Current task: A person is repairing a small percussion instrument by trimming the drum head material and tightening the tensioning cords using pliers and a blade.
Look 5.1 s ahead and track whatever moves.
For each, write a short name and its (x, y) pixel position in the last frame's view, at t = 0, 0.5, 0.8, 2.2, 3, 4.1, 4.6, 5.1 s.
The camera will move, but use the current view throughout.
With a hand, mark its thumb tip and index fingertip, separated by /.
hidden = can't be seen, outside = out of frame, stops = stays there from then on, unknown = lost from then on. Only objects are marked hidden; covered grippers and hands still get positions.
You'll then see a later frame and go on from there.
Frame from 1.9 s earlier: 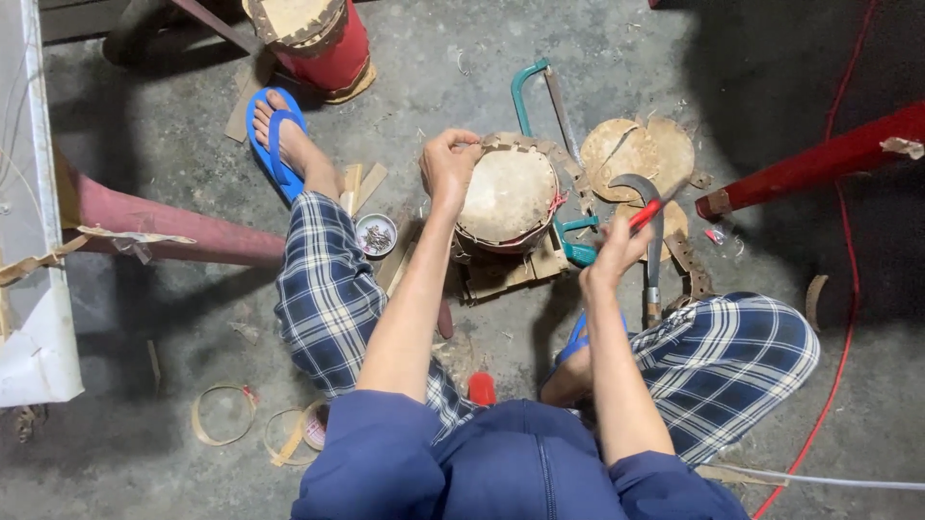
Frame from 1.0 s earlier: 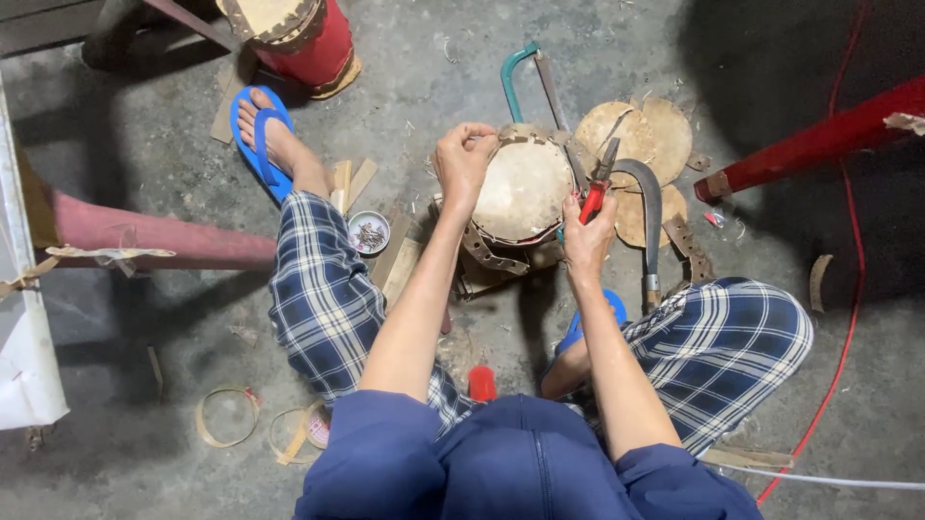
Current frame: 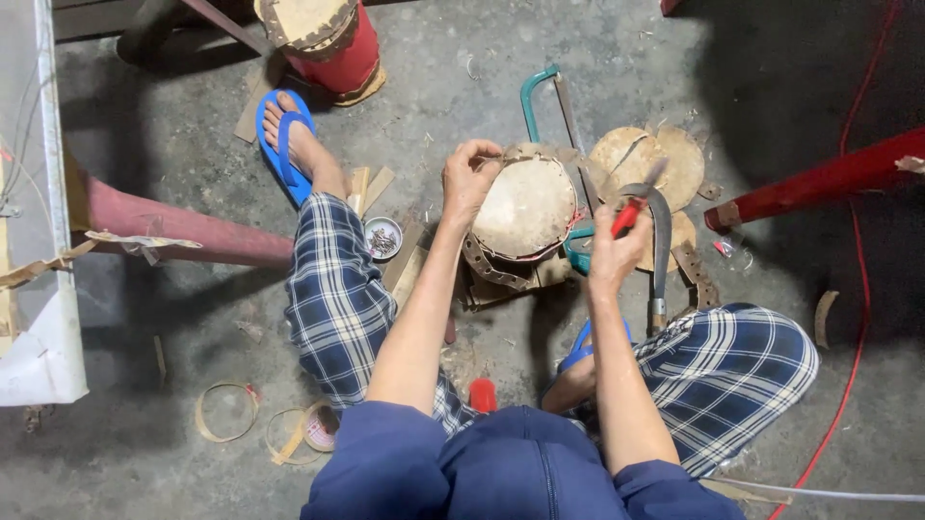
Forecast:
red-handled pliers: (636, 204) (606, 212) (621, 200) (527, 132) (529, 133) (520, 173) (514, 174) (514, 181)
perforated brown hide strip: (556, 153) (540, 166) (540, 166) (500, 166) stops
small red drum with hide head: (523, 207) (518, 211) (520, 212) (510, 220) (512, 221) (504, 219) stops
right hand: (603, 205)/(623, 213) (571, 234)/(583, 228) (593, 224)/(619, 206) (510, 165)/(537, 152) (511, 166)/(540, 152) (531, 216)/(538, 167) (517, 208)/(526, 171) (503, 214)/(530, 183)

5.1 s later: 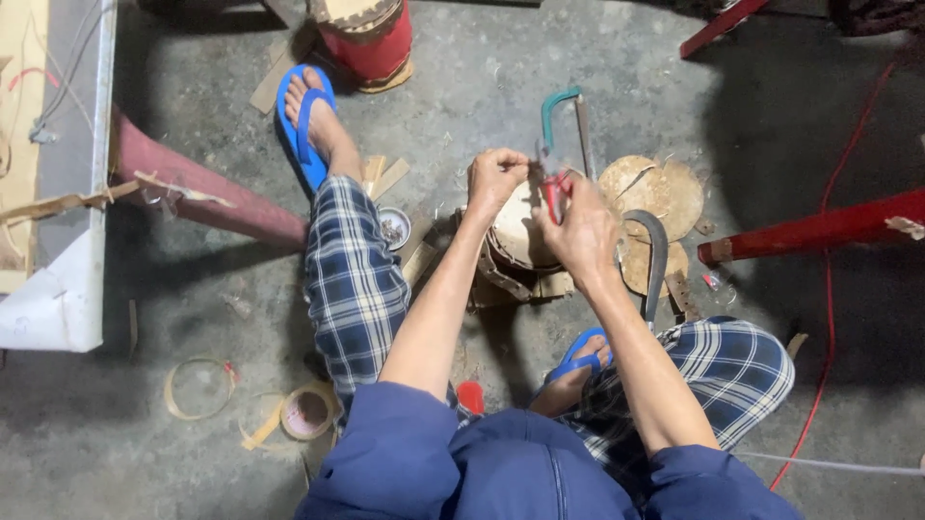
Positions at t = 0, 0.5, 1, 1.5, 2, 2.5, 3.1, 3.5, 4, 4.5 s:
red-handled pliers: (551, 183) (544, 185) (549, 185) (540, 194) (558, 181) (564, 180) (539, 195) (526, 207) (537, 207) (540, 208)
perforated brown hide strip: (532, 168) (561, 170) (565, 173) (565, 174) (540, 171) (541, 167) (562, 172) stops
right hand: (536, 214)/(566, 188) (535, 221)/(568, 174) (547, 229)/(564, 184) (531, 230)/(556, 188) (538, 215)/(579, 168) (565, 219)/(580, 168) (547, 212)/(554, 181) (524, 254)/(553, 182) (542, 242)/(561, 189) (553, 257)/(560, 204)

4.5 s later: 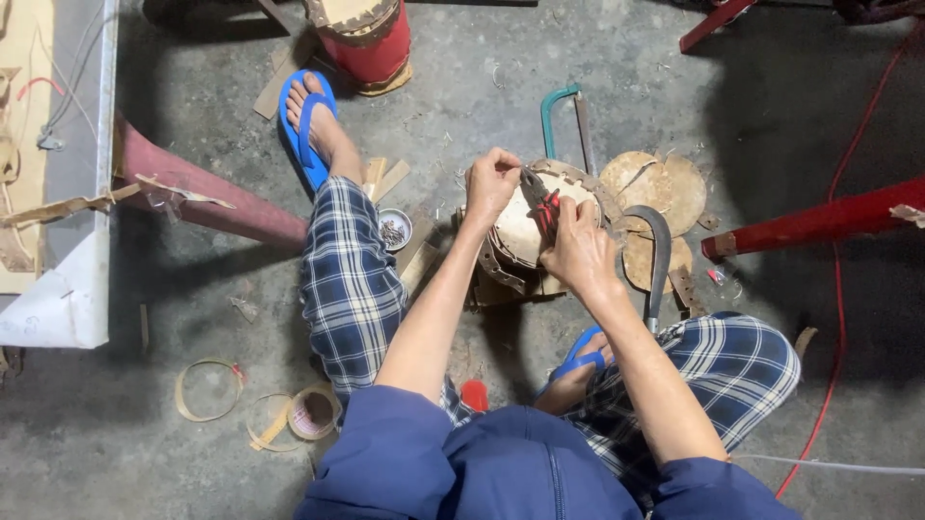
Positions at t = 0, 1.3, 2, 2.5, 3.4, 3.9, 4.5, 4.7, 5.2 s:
red-handled pliers: (542, 205) (557, 180) (641, 189) (631, 201) (654, 226) (686, 226) (656, 218) (657, 222) (645, 221)
perforated brown hide strip: (564, 169) (534, 169) (567, 168) (575, 171) (595, 179) (602, 187) (601, 180) (603, 175) (606, 174)
small red drum with hide head: (530, 218) (529, 220) (547, 217) (547, 217) (554, 213) (547, 214) (552, 211) stops
left hand: (519, 173)/(520, 165) (514, 173)/(515, 168) (500, 185)/(498, 179) (482, 231)/(475, 213) (567, 204)/(580, 158) (560, 208)/(570, 169) (565, 205)/(577, 168) (571, 203)/(583, 167) (574, 198)/(583, 160)
right hand: (556, 253)/(562, 201) (557, 212)/(585, 163) (620, 217)/(631, 213) (610, 235)/(619, 225) (626, 231)/(627, 234) (654, 225)/(658, 222) (620, 231)/(631, 222) (618, 230)/(630, 224) (614, 227)/(624, 219)

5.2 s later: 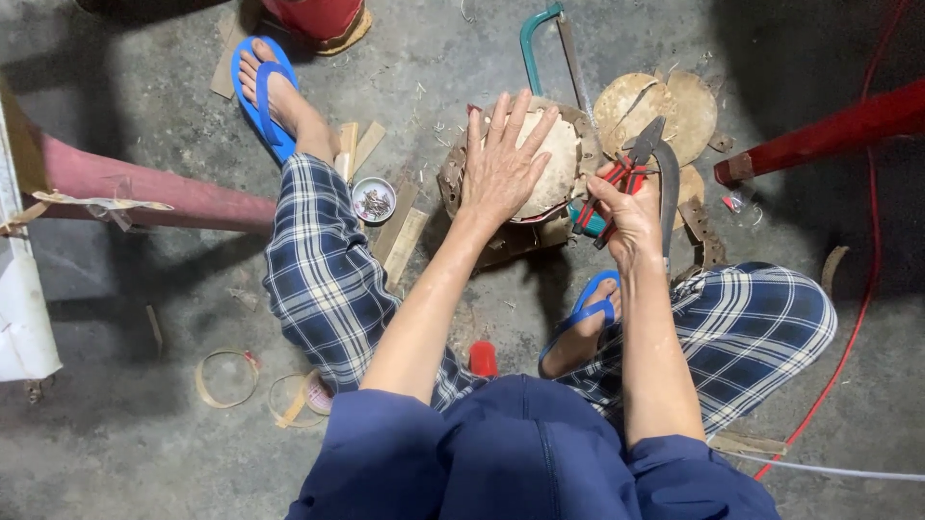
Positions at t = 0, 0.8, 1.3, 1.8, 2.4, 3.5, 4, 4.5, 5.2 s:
red-handled pliers: (627, 170) (616, 177) (615, 176) (609, 179) (605, 185) stops
perforated brown hide strip: (578, 121) (577, 121) (578, 120) (577, 121) (577, 123) (576, 136) (578, 152) (576, 158) (573, 161)
left hand: (548, 153)/(552, 107) (546, 155)/(552, 108) (549, 155)/(554, 108) (550, 155)/(556, 108) (543, 152)/(567, 107) (580, 120)/(565, 108) (593, 123)/(569, 121) (594, 125)/(568, 118) (587, 122)/(562, 120)
right hand: (593, 182)/(604, 171) (585, 189)/(593, 181) (583, 184)/(593, 176) (577, 191)/(583, 185) (577, 190)/(594, 184) (572, 190)/(591, 188) (570, 190)/(590, 189) (571, 186)/(593, 186) (573, 175)/(585, 178)

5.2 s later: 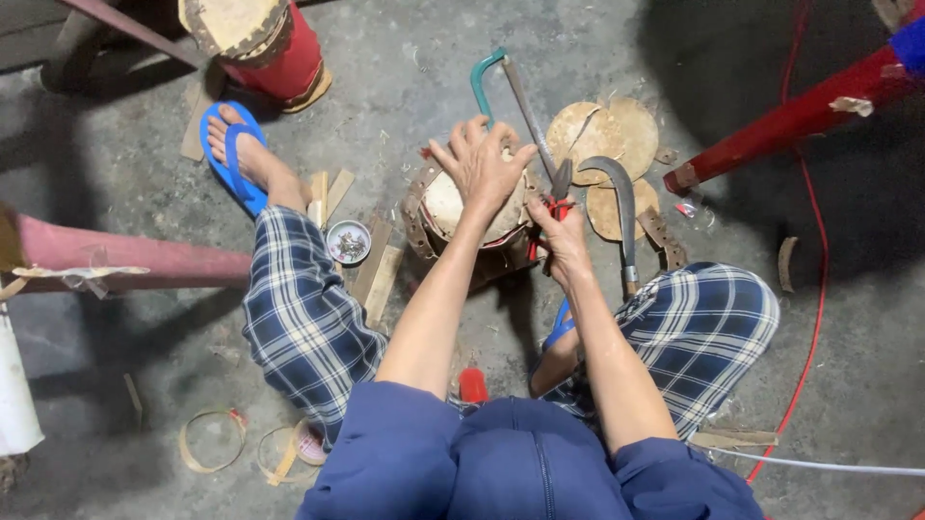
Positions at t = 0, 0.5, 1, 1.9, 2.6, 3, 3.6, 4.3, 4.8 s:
perforated brown hide strip: (526, 185) (531, 177) (511, 144) (510, 147) (507, 144) stops
left hand: (533, 148)/(511, 148) (535, 132)/(515, 132) (428, 249)/(427, 241) (456, 238)/(451, 246) (459, 238)/(432, 237) (469, 233)/(460, 229) (498, 241)/(486, 224) (506, 225)/(486, 219) (512, 228)/(493, 233)

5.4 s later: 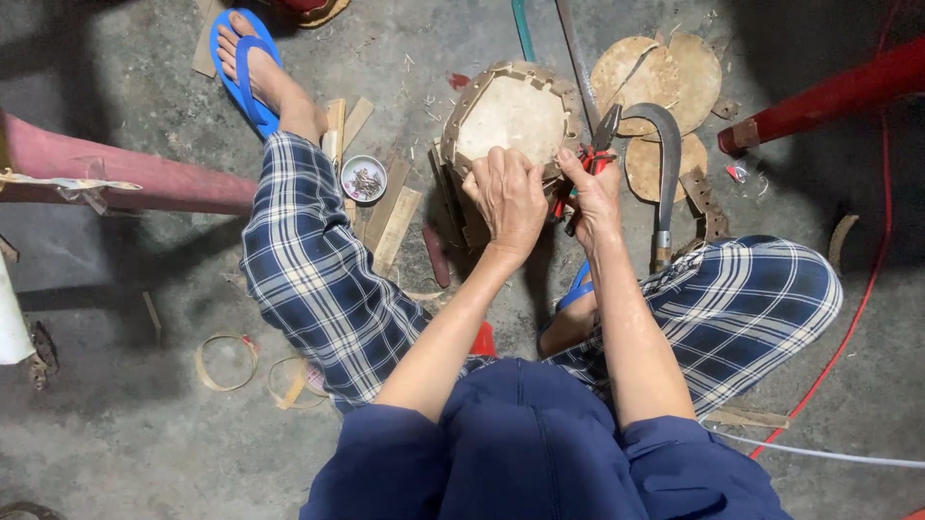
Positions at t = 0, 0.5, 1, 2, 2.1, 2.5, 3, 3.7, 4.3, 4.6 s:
left hand: (543, 166)/(529, 172) (515, 156)/(519, 167) (464, 146)/(448, 144) (472, 52)/(461, 93) (491, 64)/(488, 89) (494, 63)/(492, 66) (494, 78)/(490, 78) (499, 62)/(490, 86) (493, 66)/(490, 61) (486, 51)/(488, 54)
right hand: (559, 148)/(580, 153) (556, 154)/(586, 154) (561, 154)/(590, 149) (559, 167)/(572, 150) (558, 167)/(572, 148) (561, 165)/(574, 151) (562, 165)/(575, 152) (563, 167)/(577, 150) (559, 153)/(583, 151) (559, 155)/(577, 153)

